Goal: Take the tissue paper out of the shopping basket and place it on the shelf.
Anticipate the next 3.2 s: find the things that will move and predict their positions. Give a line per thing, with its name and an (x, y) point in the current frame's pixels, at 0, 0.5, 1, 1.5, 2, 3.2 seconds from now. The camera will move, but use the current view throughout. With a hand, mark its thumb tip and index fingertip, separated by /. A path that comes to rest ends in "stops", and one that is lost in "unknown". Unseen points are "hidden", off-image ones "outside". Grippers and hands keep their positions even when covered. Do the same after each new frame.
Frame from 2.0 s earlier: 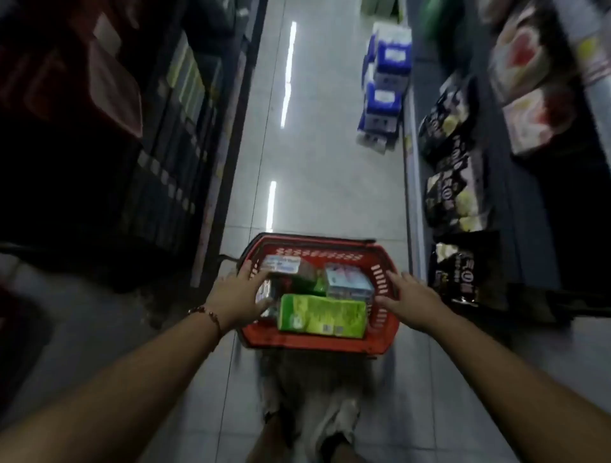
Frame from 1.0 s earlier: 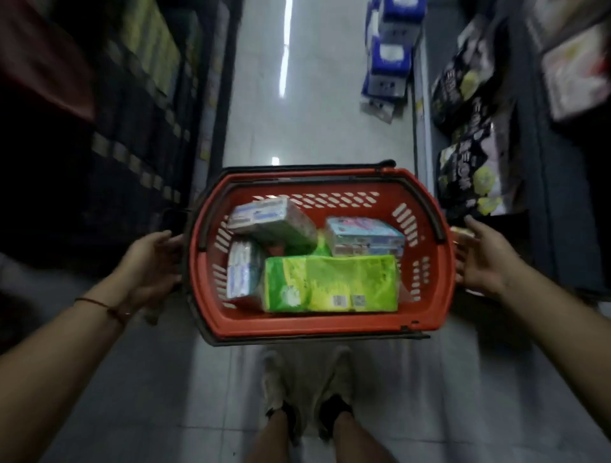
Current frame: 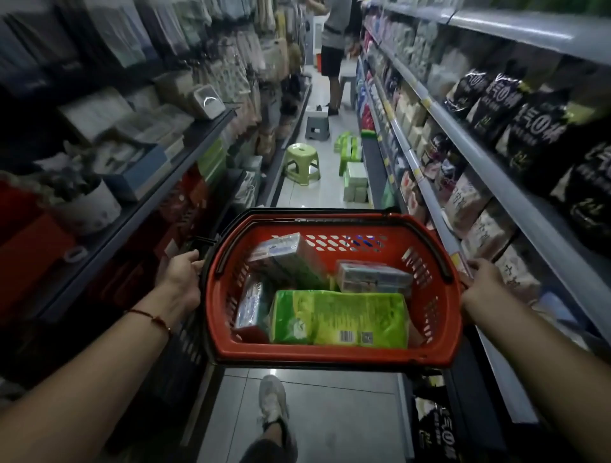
red shopping basket: (332, 288) (305, 233) (309, 177) (324, 133) (316, 116) (334, 81)
blue and pink cartoon tissue pack: (374, 278) (331, 223) (333, 173) (341, 128) (330, 111) (344, 77)
blue and pink cartoon tissue pack: (288, 261) (276, 218) (290, 167) (305, 129) (301, 112) (324, 81)
blue and pink cartoon tissue pack: (254, 305) (254, 241) (272, 183) (292, 144) (289, 123) (316, 88)
large green tissue pack: (339, 319) (307, 246) (314, 185) (328, 139) (317, 120) (335, 83)
long narrow green tissue pack: (332, 283) (307, 234) (313, 184) (324, 143) (317, 126) (334, 94)
left hand: (201, 252)/(222, 263) (215, 207)/(231, 219) (248, 152)/(257, 166) (264, 114)/(277, 130) (273, 98)/(279, 106) (306, 72)/(309, 78)
right hand: (471, 257)/(468, 259) (393, 218)/(389, 218) (381, 163)/(369, 173) (380, 123)/(374, 124) (364, 113)/(362, 116) (365, 80)/(363, 78)

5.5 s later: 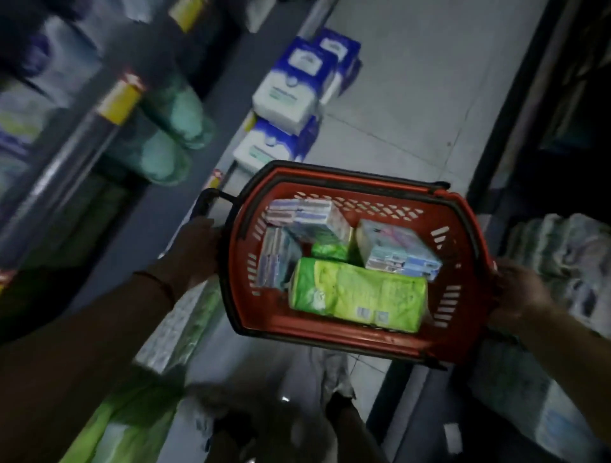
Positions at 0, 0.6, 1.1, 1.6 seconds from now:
blue and pink cartoon tissue pack: (397, 250) (398, 263) (398, 263) (413, 258)
blue and pink cartoon tissue pack: (308, 220) (328, 232) stops
blue and pink cartoon tissue pack: (278, 258) (291, 259) (299, 260) (299, 260)
left hand: (238, 228)/(231, 239) (317, 276)/(317, 247) (385, 283)/(395, 260) (387, 266)/(392, 254)
right hand: (487, 262)/(487, 279) (415, 298)/(435, 273) (399, 297)/(407, 265) (453, 267)/(466, 248)

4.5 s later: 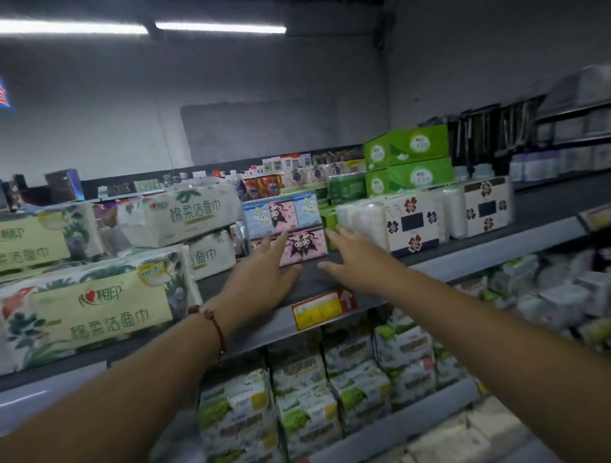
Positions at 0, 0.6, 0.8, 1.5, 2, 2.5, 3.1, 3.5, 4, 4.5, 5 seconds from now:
blue and pink cartoon tissue pack: hidden outside outside outside outside outside (440, 313) (326, 224) (298, 236) (294, 233) (291, 233)
left hand: (300, 263)/(283, 230) outside outside outside outside outside (389, 368)/(357, 298) (304, 271)/(273, 221) (285, 269)/(264, 239) (286, 269)/(253, 229) (291, 267)/(275, 229)
right hand: (317, 262)/(326, 225) outside outside outside outside outside (486, 330)/(496, 288) (352, 231)/(364, 206) (310, 251)/(332, 225) (308, 246)/(325, 222) (320, 260)/(329, 212)

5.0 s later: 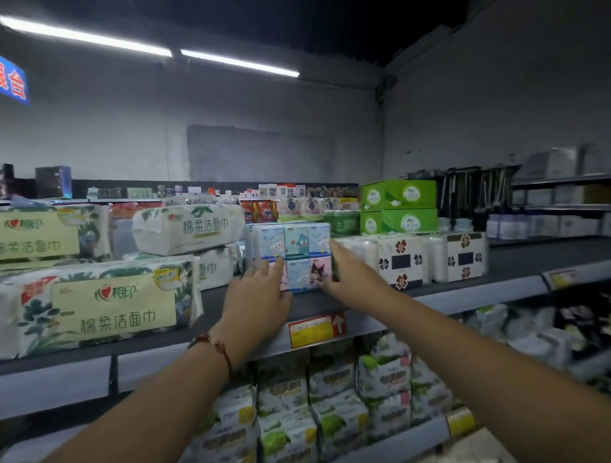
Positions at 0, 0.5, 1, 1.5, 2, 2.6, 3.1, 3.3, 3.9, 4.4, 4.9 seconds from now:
blue and pink cartoon tissue pack: outside outside outside outside outside outside outside outside (397, 340) (313, 269) (313, 265)
left hand: (291, 286)/(280, 251) outside/(433, 428) outside outside outside outside outside outside (355, 368)/(337, 298) (283, 297)/(273, 251) (312, 304)/(295, 272)
right hand: (317, 283)/(329, 241) outside/(476, 422) outside outside outside outside outside outside (443, 346)/(455, 325) (330, 273)/(341, 263) (322, 290)/(338, 261)

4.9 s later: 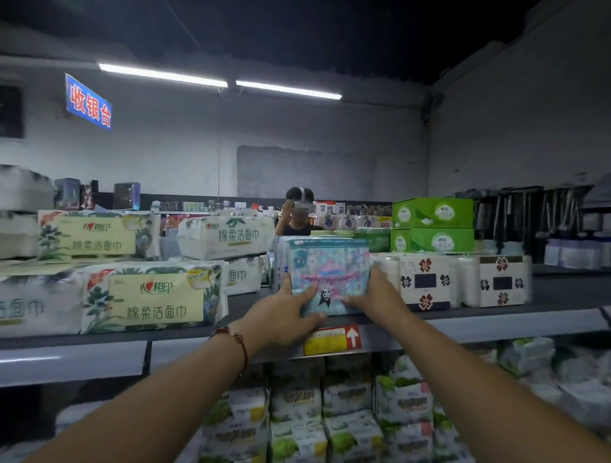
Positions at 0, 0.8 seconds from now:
left hand: (326, 313)/(314, 282) (411, 458)/(419, 402)
right hand: (339, 302)/(358, 275) outside/(456, 414)

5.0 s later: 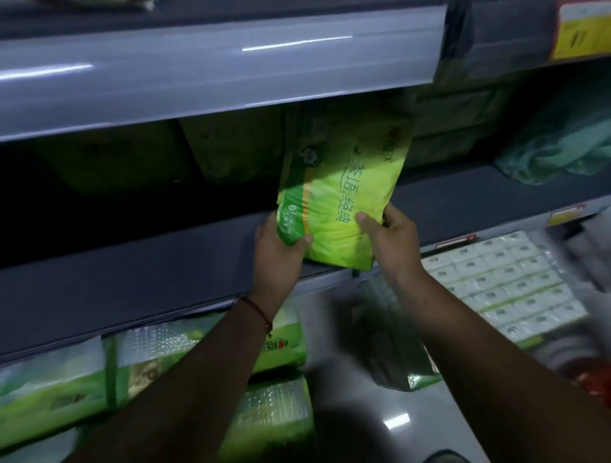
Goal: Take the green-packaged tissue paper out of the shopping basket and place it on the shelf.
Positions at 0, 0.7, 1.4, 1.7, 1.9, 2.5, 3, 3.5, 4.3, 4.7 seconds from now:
large green tissue pack: (342, 186) (359, 175) (348, 151) (345, 170) stops
left hand: (313, 237)/(294, 216) (333, 273)/(331, 248) (340, 240)/(325, 204) (343, 243)/(330, 204) (405, 257)/(394, 208) outside outside outside outside unknown
right hand: (358, 215)/(358, 205) (379, 208)/(384, 201) (352, 240)/(360, 201) (361, 240)/(368, 199) (430, 252)/(434, 201) outside outside outside outside unknown

